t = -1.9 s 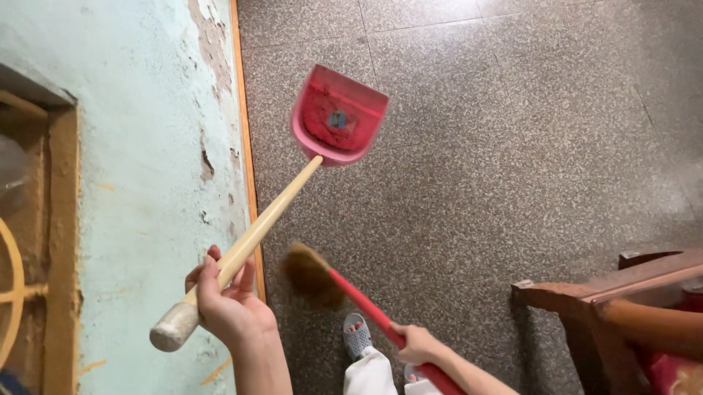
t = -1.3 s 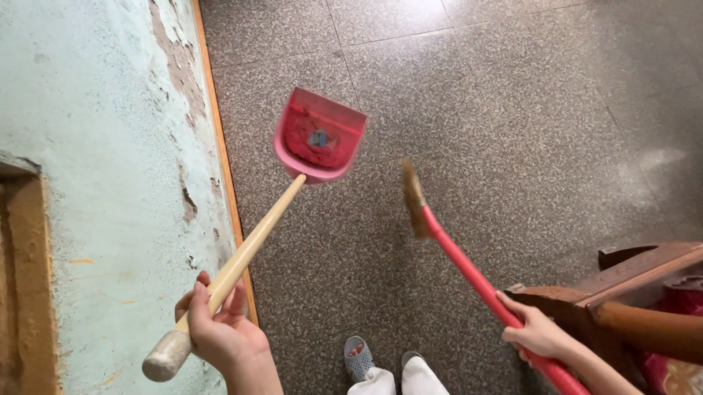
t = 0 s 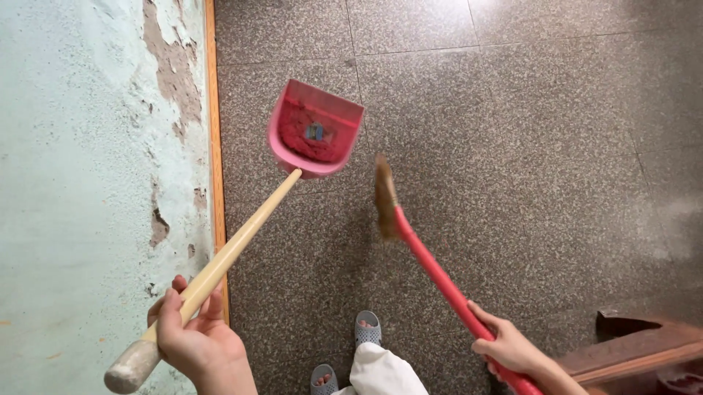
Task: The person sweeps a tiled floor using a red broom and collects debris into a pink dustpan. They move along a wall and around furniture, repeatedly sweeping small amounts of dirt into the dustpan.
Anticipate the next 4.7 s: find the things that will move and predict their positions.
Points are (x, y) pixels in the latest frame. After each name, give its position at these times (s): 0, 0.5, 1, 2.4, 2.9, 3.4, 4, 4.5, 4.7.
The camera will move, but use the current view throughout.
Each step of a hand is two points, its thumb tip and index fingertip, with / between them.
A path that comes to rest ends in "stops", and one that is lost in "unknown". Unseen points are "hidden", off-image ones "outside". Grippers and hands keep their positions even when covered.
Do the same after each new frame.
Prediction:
pink long-handled dustpan: (309, 150) (318, 151) (300, 150) (341, 151) (371, 150) (396, 150) (514, 143) (538, 150) (532, 147)
red-handled straw broom: (439, 278) (344, 295) (464, 266) (447, 292) (344, 281) (457, 265) (563, 381) (486, 339) (477, 302)
left hand: (171, 295)/(169, 292) (177, 301)/(175, 300) (154, 299)/(152, 294) (195, 278)/(192, 278) (217, 273)/(216, 270) (239, 238)/(238, 232) (370, 177)/(362, 174) (393, 177)/(384, 174) (389, 174)/(380, 170)
right hand: (475, 349)/(467, 301) (368, 337)/(360, 301) (474, 311)/(475, 280) (467, 368)/(468, 317) (363, 328)/(356, 291) (459, 306)/(464, 276) outside (475, 364)/(477, 350) (473, 344)/(478, 325)

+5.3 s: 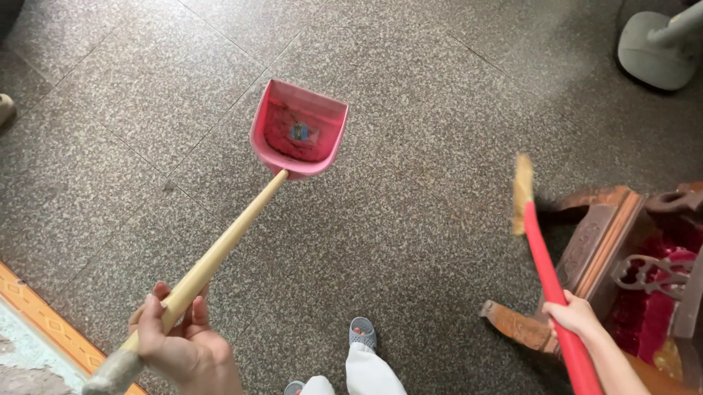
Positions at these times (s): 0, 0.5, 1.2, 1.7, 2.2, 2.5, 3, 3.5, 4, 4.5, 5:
pink long-handled dustpan: (293, 150) (272, 170) (258, 205) (287, 173) (263, 161) (253, 167) (258, 206) (245, 216) (262, 214) (261, 218) (240, 216)
red-handled straw broom: (545, 268) (470, 236) (486, 249) (473, 318) (384, 250) (432, 243) (465, 208) (400, 196) (368, 233) (425, 215) (357, 247)
left hand: (152, 302)/(148, 302) (122, 352)/(121, 349) (126, 374)/(122, 375) (174, 299)/(170, 301) (140, 274)/(135, 280) (151, 256)/(149, 262) (201, 252)/(204, 257) (200, 248)/(206, 254) (229, 235)/(235, 237) (231, 240)/(236, 242) (215, 237)/(222, 236)
right hand: (547, 310)/(548, 298) (469, 260)/(468, 248) (524, 307)/(518, 270) (483, 350)/(484, 359) (386, 270)/(387, 270) (443, 273)/(437, 259) (468, 244)/(467, 233) (405, 223)/(406, 215) (414, 276)/(393, 245) (437, 250)/(435, 227) (402, 300)/(393, 263)

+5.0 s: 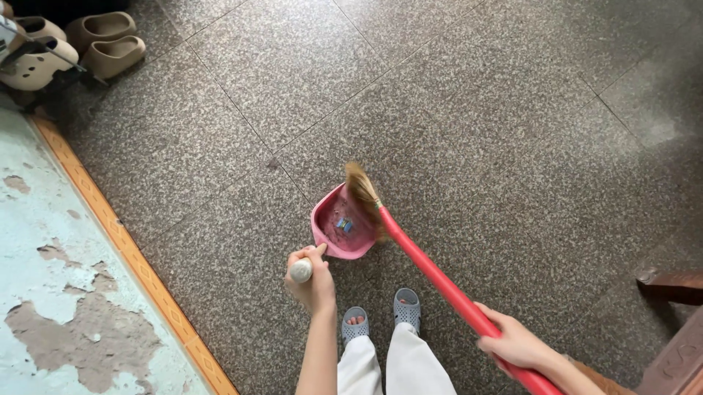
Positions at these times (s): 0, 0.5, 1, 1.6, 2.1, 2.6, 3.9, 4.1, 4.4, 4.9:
pink long-handled dustpan: (336, 234) (326, 219) (420, 118) (515, 155) (469, 182) (385, 167) (271, 174) (266, 176) (249, 188) (257, 182)
red-handled straw broom: (439, 279) (514, 247) (572, 249) (639, 246) (589, 262) (557, 357) (374, 353) (406, 306) (443, 229) (389, 329)
left hand: (310, 251)/(317, 251) (283, 282)/(282, 284) (263, 299)/(260, 303) (337, 320)/(332, 331) (325, 347)/(318, 353) (270, 327)/(264, 338) outside outside outside outside
right hand: (489, 348)/(475, 303) (545, 309)/(536, 282) (581, 268)/(581, 272) (640, 270)/(630, 264) (607, 292)/(590, 279) (566, 379)/(562, 381) (451, 391)/(425, 367) (455, 337)/(425, 300) (471, 259)/(452, 226) (453, 365)/(413, 321)

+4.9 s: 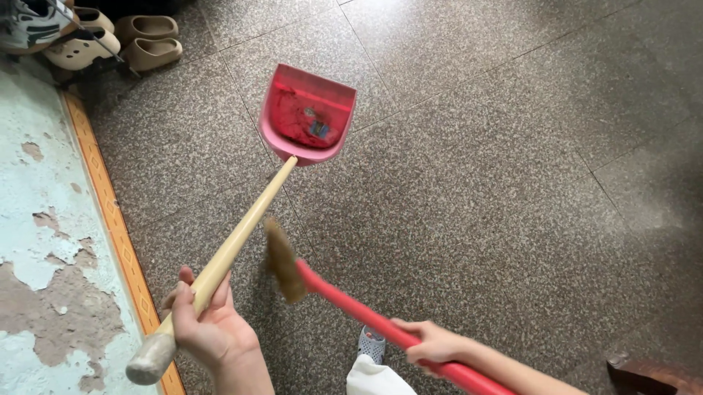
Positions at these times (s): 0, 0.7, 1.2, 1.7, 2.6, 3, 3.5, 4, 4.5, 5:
pink long-handled dustpan: (302, 136) (305, 146) (354, 133) (415, 105) (360, 108) (390, 151) (373, 145) (337, 183) (351, 179) (362, 175)
red-handled straw broom: (365, 315) (434, 250) (414, 293) (397, 330) (534, 372) (569, 378) (488, 264) (508, 228) (463, 223) (461, 240)
left hand: (187, 288)/(180, 289) (187, 274)/(182, 279) (220, 181)/(216, 184) (263, 157)/(257, 157) (238, 158)/(231, 161) (258, 218)/(253, 219) (264, 206)/(257, 208) (265, 204)/(263, 205) (304, 196)/(306, 199) (341, 185)/(342, 194)
right hand: (413, 362)/(388, 317) (452, 283)/(439, 242) unknown

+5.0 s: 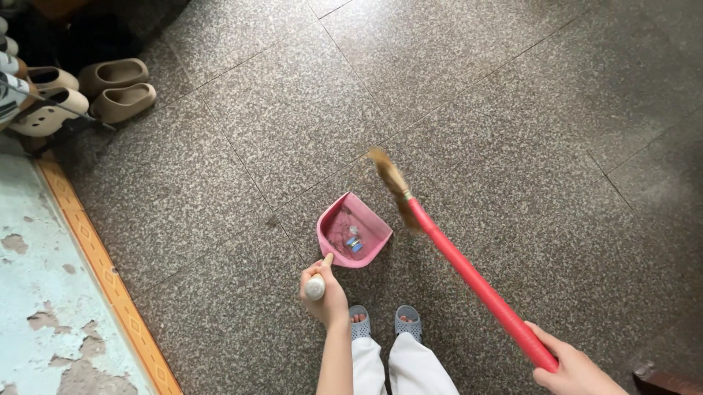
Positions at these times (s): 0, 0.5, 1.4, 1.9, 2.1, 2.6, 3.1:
pink long-handled dustpan: (344, 241) (339, 241) (494, 159) (695, 157) outside (677, 151) (657, 140)
red-handled straw broom: (467, 274) (425, 284) (647, 310) outside outside outside outside
left hand: (324, 261)/(328, 269) (320, 259)/(325, 268) (461, 158)/(459, 157) (651, 127)/(644, 128) (671, 119)/(659, 123) (661, 126)/(649, 124) (636, 127)/(630, 132)
right hand: (543, 376)/(521, 328) (458, 342)/(444, 306) (657, 353)/(652, 349) outside outside outside outside

